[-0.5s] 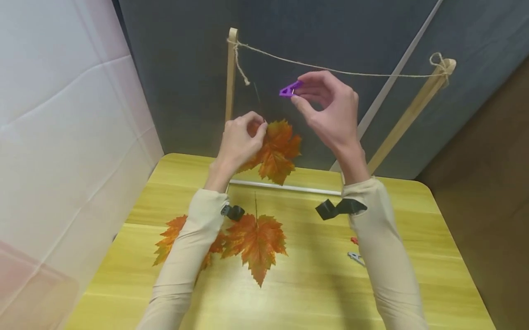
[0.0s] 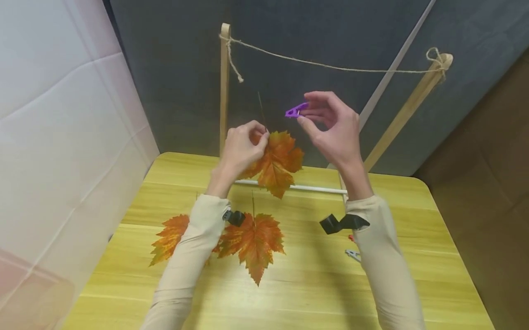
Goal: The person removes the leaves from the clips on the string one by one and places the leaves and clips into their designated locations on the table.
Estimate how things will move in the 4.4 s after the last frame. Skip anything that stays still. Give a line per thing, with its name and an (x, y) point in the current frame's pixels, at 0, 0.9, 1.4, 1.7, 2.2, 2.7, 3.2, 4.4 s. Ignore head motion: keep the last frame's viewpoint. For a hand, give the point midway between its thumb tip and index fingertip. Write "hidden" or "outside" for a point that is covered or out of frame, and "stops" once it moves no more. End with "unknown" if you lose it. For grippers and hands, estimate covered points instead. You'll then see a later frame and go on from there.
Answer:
orange maple leaf: (274, 162) (284, 190) (291, 207) (293, 213) (297, 222) (304, 229) (307, 232) (317, 236)
purple clip: (296, 110) (317, 152) (325, 174) (331, 182) (335, 201) (342, 219) (347, 242) (351, 268)
left hand: (256, 136) (269, 161) (276, 177) (279, 184) (284, 193) (292, 199) (294, 203) (303, 206)
right hand: (289, 110) (312, 155) (321, 176) (327, 185) (331, 204) (338, 222) (341, 244) (344, 269)

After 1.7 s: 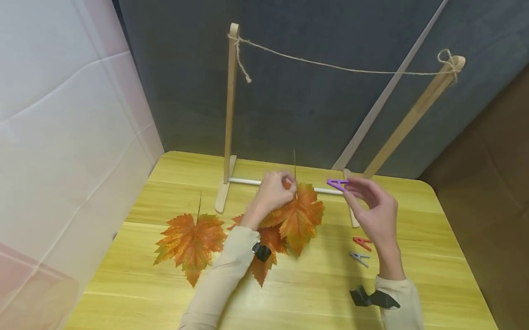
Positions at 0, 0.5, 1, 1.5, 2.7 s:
orange maple leaf: (298, 214) (302, 224) (309, 230) (312, 233) (321, 237)
purple clip: (338, 184) (342, 203) (348, 221) (352, 244) (356, 270)
left hand: (284, 185) (289, 194) (297, 200) (298, 204) (307, 207)
right hand: (333, 187) (337, 206) (344, 224) (346, 246) (349, 271)

